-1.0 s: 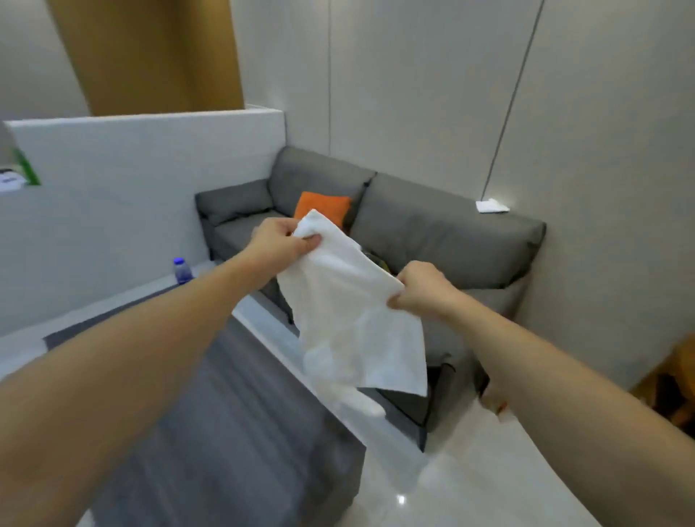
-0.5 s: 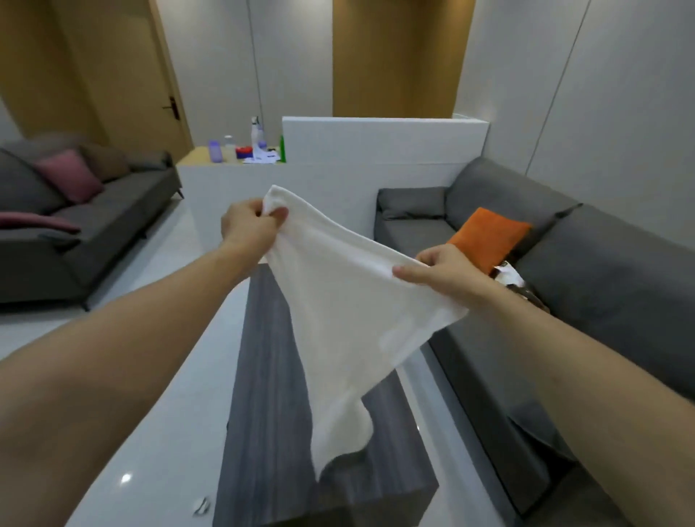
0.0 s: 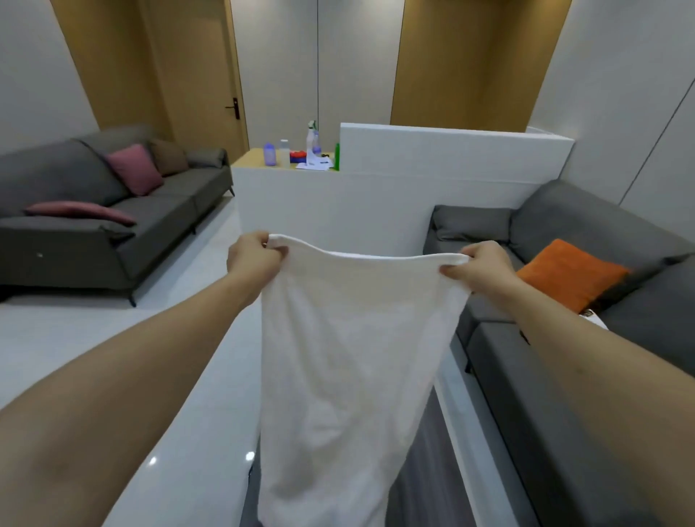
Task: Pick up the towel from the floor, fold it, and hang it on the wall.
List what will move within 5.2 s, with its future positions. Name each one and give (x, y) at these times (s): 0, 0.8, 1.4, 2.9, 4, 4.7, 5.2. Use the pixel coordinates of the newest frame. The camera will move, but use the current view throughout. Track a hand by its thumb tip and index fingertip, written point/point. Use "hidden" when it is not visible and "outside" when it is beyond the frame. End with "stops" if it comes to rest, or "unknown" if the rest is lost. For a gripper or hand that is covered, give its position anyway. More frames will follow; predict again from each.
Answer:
white towel: (345, 375) (356, 230) (353, 449) (332, 491) (333, 496) (330, 484) (330, 483)
left hand: (279, 246)/(283, 250) (301, 200)/(296, 203) outside (279, 462)/(266, 452) (273, 447)/(278, 449) (268, 430)/(270, 433) (276, 474)/(271, 461)
right hand: (441, 270)/(452, 277) (443, 210)/(433, 209) (446, 502)/(434, 495) (368, 436)/(377, 430) (366, 447)/(362, 419) (361, 409)/(362, 411) (366, 466)/(366, 450)

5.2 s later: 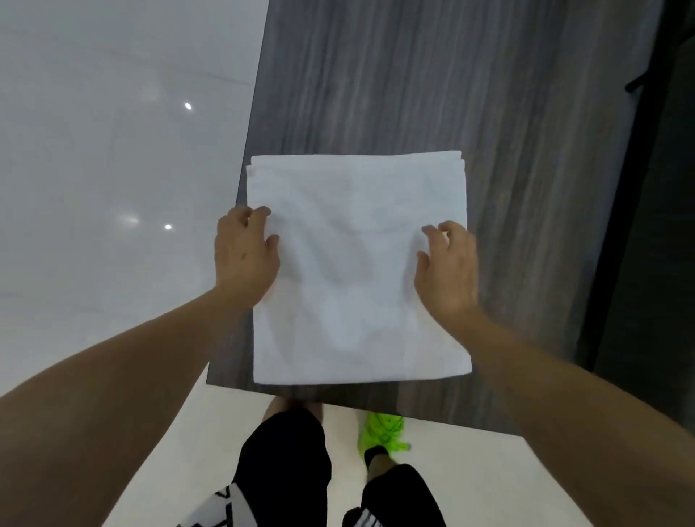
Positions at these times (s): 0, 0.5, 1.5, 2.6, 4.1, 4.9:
white towel: (359, 268) (365, 306) hidden hidden hidden hidden
left hand: (271, 237)/(263, 213) (332, 418)/(335, 398) unknown
right hand: (426, 256)/(432, 231) (379, 413)/(369, 385) unknown

